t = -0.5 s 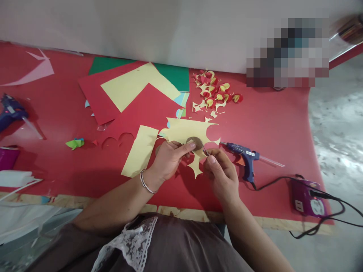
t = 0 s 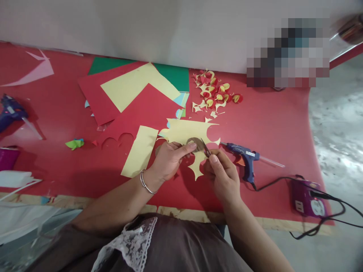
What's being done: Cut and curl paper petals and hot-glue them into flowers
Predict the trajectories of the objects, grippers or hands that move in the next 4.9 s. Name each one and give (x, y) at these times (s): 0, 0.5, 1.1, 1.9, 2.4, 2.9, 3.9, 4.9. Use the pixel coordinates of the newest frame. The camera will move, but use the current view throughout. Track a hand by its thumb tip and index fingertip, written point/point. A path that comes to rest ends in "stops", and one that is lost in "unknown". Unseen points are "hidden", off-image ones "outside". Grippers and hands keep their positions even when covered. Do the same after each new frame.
yellow paper sheet with circular cutouts: (190, 134) (190, 132) (192, 133) (196, 133) (198, 133) (200, 136) (203, 138) (204, 138)
small thread snips: (206, 149) (205, 150) (205, 152) (205, 153) (206, 153) (206, 154) stops
left hand: (201, 145)/(188, 156) (201, 147)/(171, 156) (199, 149)/(176, 155) (200, 151)/(183, 151) (200, 150)/(189, 150) (202, 153)/(183, 152) (200, 154)/(189, 151) (198, 150)/(190, 152)

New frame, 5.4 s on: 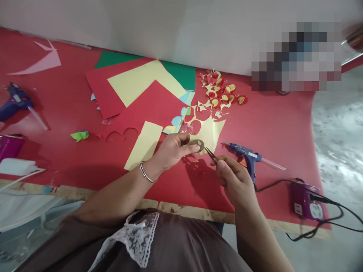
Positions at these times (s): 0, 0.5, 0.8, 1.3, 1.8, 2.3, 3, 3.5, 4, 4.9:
yellow paper sheet with circular cutouts: (209, 135) (209, 133) (211, 136) (217, 143) (216, 147) (212, 151) (213, 153) (209, 153) (208, 154) (200, 157)
small brown cardboard circle template: (196, 147) (198, 145) (200, 148) (201, 153) (199, 154) (199, 157) (199, 159) (199, 159) (198, 160) (196, 162)
small thread snips: (212, 156) (213, 154) (213, 154) (213, 155) (212, 157) (212, 159) (211, 160) (211, 161) (210, 161) (207, 163)
left hand: (204, 148)/(193, 149) (203, 147)/(197, 146) (206, 152)/(192, 149) (208, 157)/(197, 157) (205, 159)/(201, 154) (204, 163)/(203, 159) (203, 165)/(199, 162) (205, 166)/(198, 163) (204, 166)/(196, 164) (199, 169)/(194, 168)
right hand: (218, 161)/(213, 166) (219, 158)/(213, 165) (219, 158)/(215, 165) (218, 160)/(214, 166) (216, 161)/(214, 169) (215, 163)/(214, 170) (213, 165)/(213, 171) (213, 163)/(212, 170) (211, 164)/(211, 171) (209, 165)/(210, 171)

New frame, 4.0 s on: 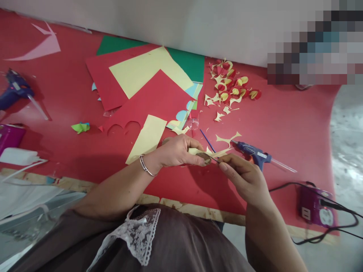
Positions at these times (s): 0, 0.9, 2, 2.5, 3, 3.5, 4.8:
yellow paper sheet with circular cutouts: (214, 153) (205, 155) (206, 138) (213, 130) (219, 132) (221, 132) (224, 133)
small brown cardboard circle template: (204, 159) (201, 160) (213, 148) (211, 147) stops
small thread snips: (216, 160) (213, 161) (228, 146) (227, 142) (219, 145) stops
left hand: (209, 165)/(201, 162) (204, 168)/(198, 166) (201, 133)/(189, 122) (220, 150)/(205, 150) (218, 148)/(210, 146) (219, 150)/(210, 147) (216, 150)/(212, 147)
right hand: (218, 163)/(217, 170) (215, 164)/(215, 170) (217, 152)/(219, 153) (223, 151)/(216, 151) (225, 151)/(215, 156) (225, 151)/(217, 159) (224, 151)/(220, 162)

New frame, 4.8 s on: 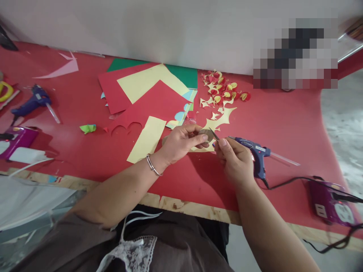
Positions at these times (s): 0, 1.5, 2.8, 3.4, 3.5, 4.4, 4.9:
yellow paper sheet with circular cutouts: (217, 122) (216, 132) (205, 117) (203, 148) stops
left hand: (211, 138)/(208, 138) (210, 139)/(208, 142) (207, 140)/(208, 142) (206, 142)/(208, 143) stops

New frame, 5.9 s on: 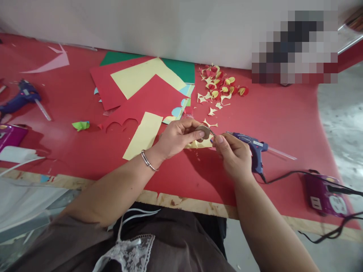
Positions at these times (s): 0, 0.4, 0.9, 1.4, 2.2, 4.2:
small brown cardboard circle template: (203, 133) (204, 134) (203, 153) (190, 155) stops
larger brown cardboard circle template: hidden hidden (165, 138) (166, 138) (166, 140) (206, 139)
red paper sheet with scalloped cut edge: (147, 103) (147, 103) (147, 103) (147, 103) (147, 103) outside
yellow paper circle: hidden hidden (199, 158) (188, 165) stops
left hand: (208, 134)/(206, 134) (210, 134)/(205, 134) (204, 153)/(195, 158) (185, 136)/(175, 142) (166, 138)/(164, 135) (123, 35)/(99, 20)
right hand: (217, 136)/(216, 151) (217, 135)/(216, 151) (223, 133)/(218, 145) (222, 132)/(220, 147) (215, 135)/(216, 146) (211, 139)/(213, 143)

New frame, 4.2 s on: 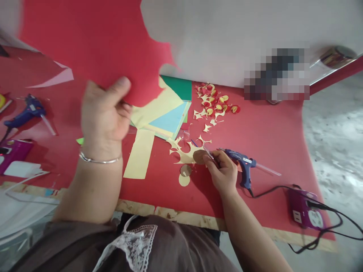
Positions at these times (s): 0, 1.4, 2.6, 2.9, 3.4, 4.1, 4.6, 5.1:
larger brown cardboard circle template: (200, 157) (202, 155) (195, 150) (195, 151) (194, 150) (193, 149) (196, 152) (196, 152)
red paper sheet with scalloped cut edge: (99, 42) hidden (167, 134) (170, 134) (168, 133) (168, 133) (173, 134) (174, 133)
right hand: (205, 157)/(207, 160) (205, 153)/(209, 157) (193, 158)/(205, 151) (195, 159)/(203, 152) (201, 156)/(207, 154) (205, 155)/(209, 155) (204, 155)/(207, 157) (204, 154)/(206, 156)

